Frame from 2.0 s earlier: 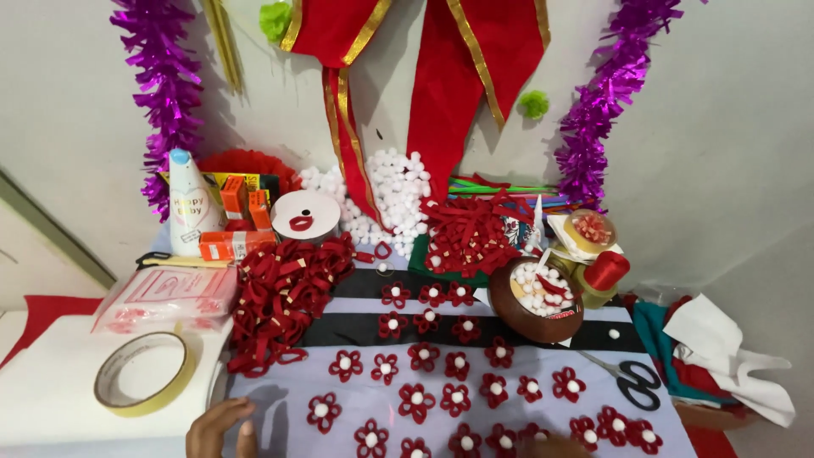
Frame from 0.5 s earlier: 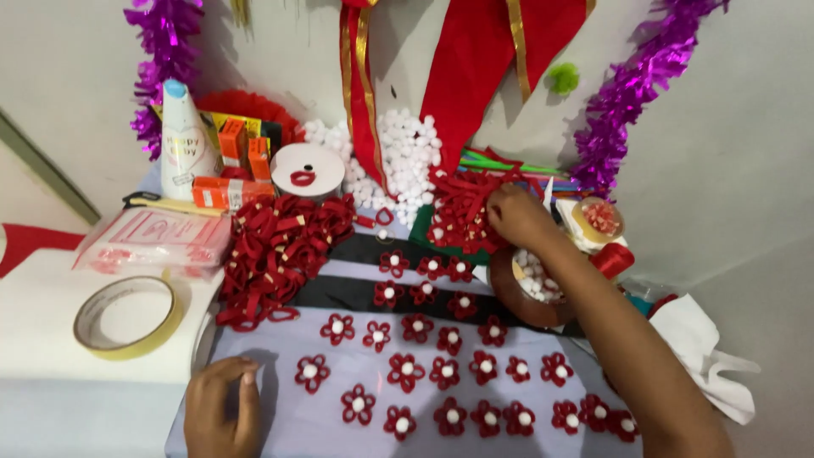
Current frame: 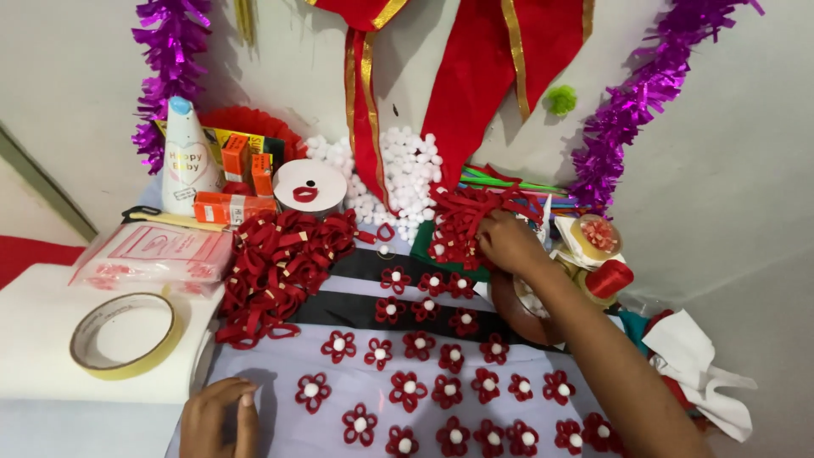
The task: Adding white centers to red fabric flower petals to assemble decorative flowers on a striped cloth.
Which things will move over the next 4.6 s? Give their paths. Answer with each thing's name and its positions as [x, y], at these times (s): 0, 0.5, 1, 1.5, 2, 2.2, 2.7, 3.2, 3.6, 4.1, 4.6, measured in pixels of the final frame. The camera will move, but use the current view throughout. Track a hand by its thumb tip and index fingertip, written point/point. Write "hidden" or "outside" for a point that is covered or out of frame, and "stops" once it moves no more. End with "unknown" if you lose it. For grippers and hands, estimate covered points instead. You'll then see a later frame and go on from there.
small red fabric petal loop: hidden hidden hidden [499, 235] hidden hidden hidden hidden [343, 304] stops
left hand: [247, 398]/[251, 384] [253, 399]/[258, 387] [254, 402]/[263, 394] [258, 401]/[268, 393] [265, 399]/[266, 387] [265, 398]/[270, 387] [267, 400]/[275, 389] [267, 395]/[275, 390] [270, 396]/[277, 389] stops
right hand: [483, 237]/[484, 237] [476, 253]/[474, 251] [492, 235]/[490, 234] [499, 239]/[494, 231] [380, 295]/[378, 294] [349, 303]/[343, 310] [366, 302]/[347, 309] [341, 306]/[352, 304] [353, 309]/[342, 296] [343, 314]/[338, 299] [342, 309]/[342, 296]

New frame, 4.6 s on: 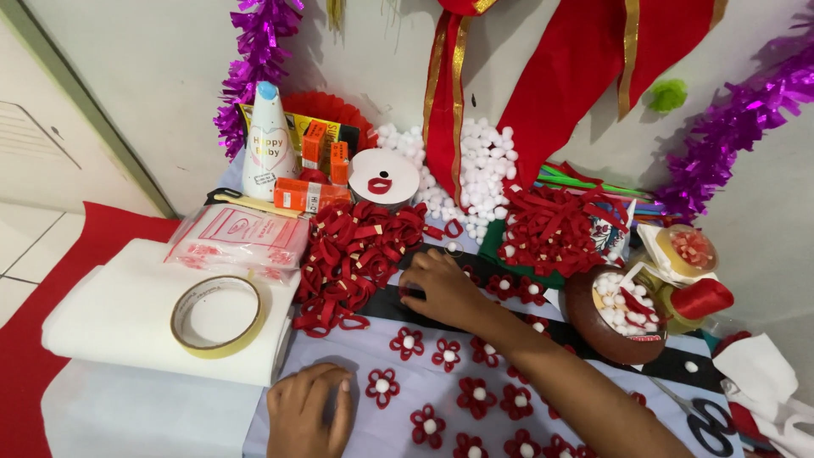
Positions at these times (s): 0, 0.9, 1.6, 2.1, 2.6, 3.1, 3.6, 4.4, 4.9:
small red fabric petal loop: hidden hidden hidden hidden hidden [568, 235] [560, 237] [425, 279] [424, 284]
left hand: [344, 383]/[348, 376] [339, 394]/[337, 379] [385, 248]/[389, 242] [389, 264]/[393, 257] [392, 272]/[398, 266] [398, 276]/[403, 269] [405, 276]/[409, 270] [388, 260]/[390, 248] [403, 287]/[409, 280]
right hand: [403, 300]/[404, 287] outside [648, 429]/[629, 421] [535, 256]/[544, 250] [571, 245]/[566, 236] [576, 232]/[573, 232] [567, 233]/[564, 229] [418, 278]/[420, 286] [439, 281]/[426, 276]

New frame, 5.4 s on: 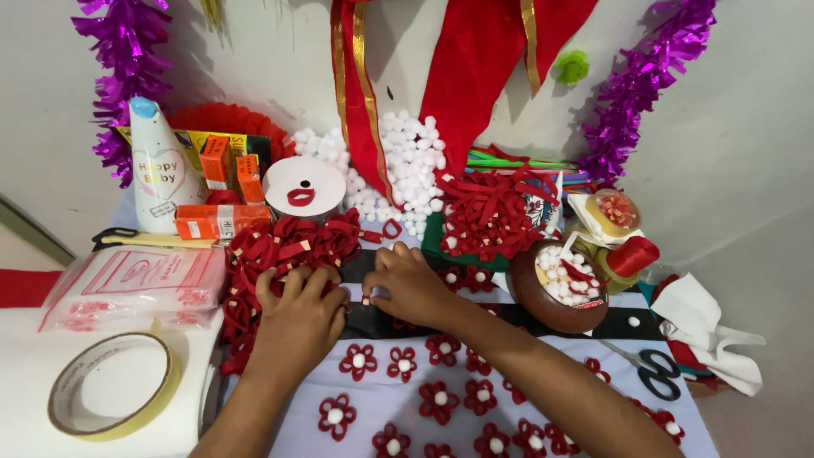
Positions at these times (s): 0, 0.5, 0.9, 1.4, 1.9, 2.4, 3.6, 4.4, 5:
small red fabric petal loop: hidden hidden hidden hidden hidden hidden hidden [402, 299] [367, 305]
left hand: [342, 308]/[341, 299] [346, 313]/[344, 304] [347, 310]/[345, 305] [349, 310]/[343, 307] [349, 306]/[345, 302] [348, 308]/[345, 300] [339, 293]/[347, 283] [376, 323]/[377, 303] [366, 310]/[357, 314]
right hand: [372, 300]/[370, 295] [369, 297]/[372, 299] [367, 293]/[371, 298] [361, 306]/[366, 306] [364, 301]/[368, 306] [361, 306]/[367, 304] [480, 246]/[467, 239] [408, 302]/[396, 306] [381, 311]/[375, 299]

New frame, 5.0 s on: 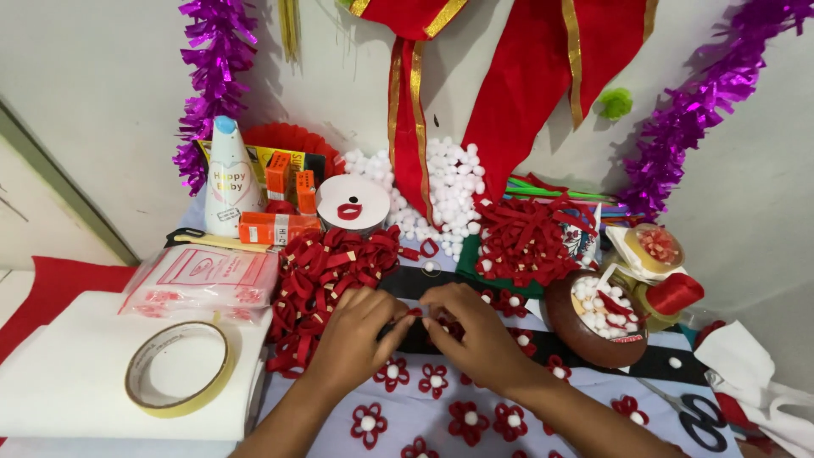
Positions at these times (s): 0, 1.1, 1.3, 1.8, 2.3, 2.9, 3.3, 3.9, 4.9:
small red fabric petal loop: [415, 313] [427, 326] [429, 332] [424, 317] [395, 315] [397, 317] [398, 317] [400, 311] [400, 311]
left hand: [411, 319]/[401, 322] [429, 346]/[424, 321] [430, 347]/[428, 328] [392, 304]/[386, 295] [389, 303]/[381, 308] [390, 308]/[381, 307] [391, 309]/[381, 310] [387, 307]/[384, 296] [383, 294]/[383, 287]
right hand: [426, 321]/[420, 309] [427, 334]/[428, 338] [432, 333]/[428, 338] [427, 321]/[426, 319] [405, 325]/[408, 329] [399, 325]/[402, 325] [413, 320]/[416, 317] [538, 266]/[526, 266] [535, 262]/[529, 260]

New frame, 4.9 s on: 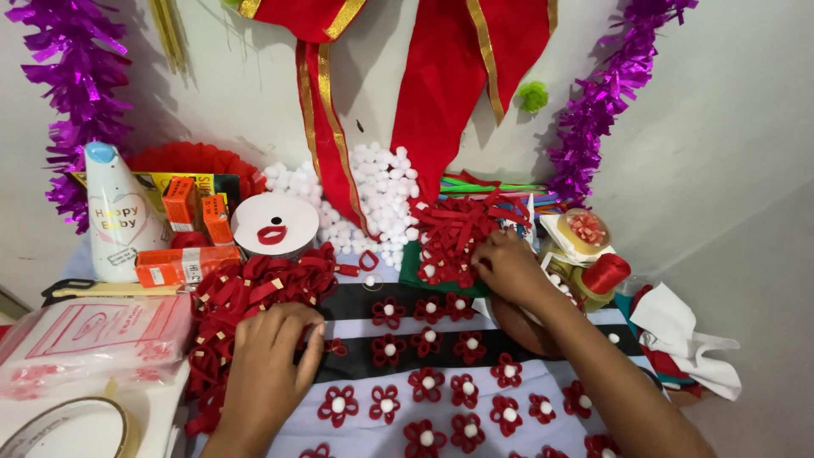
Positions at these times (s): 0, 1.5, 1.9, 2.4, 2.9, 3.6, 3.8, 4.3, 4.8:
small red fabric petal loop: hidden [460, 247] [481, 246] [482, 243] [456, 268] [316, 369] stops
left hand: [319, 331]/[318, 324] [328, 335]/[326, 330] [330, 334]/[327, 329] [331, 333]/[329, 327] [330, 334]/[328, 329] [287, 310]/[286, 305] [286, 310]/[285, 304] [290, 310]/[289, 303] [292, 310]/[291, 304]
right hand: [479, 265]/[474, 264] [470, 250]/[468, 248] [484, 239]/[495, 243] [489, 239]/[499, 242] [464, 269]/[459, 268] [320, 367]/[329, 359] [337, 360]/[338, 352] [323, 376]/[320, 369] [322, 371]/[328, 366]

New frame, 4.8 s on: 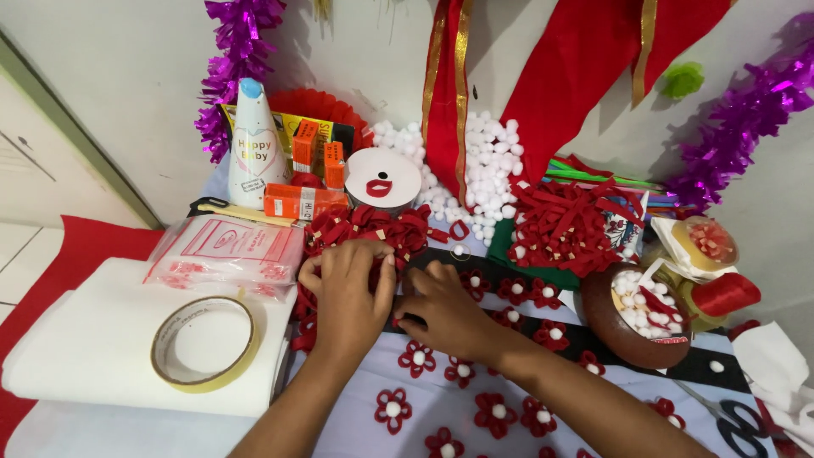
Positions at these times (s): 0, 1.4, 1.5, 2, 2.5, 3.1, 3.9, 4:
small red fabric petal loop: [397, 321] [409, 304] stops
right hand: [399, 323]/[406, 319] [578, 271]/[579, 263] [600, 262]/[597, 260] [573, 254]/[566, 246] [562, 250]/[560, 246] [589, 239]/[584, 242] [575, 244]/[572, 237] [577, 239]/[574, 233]

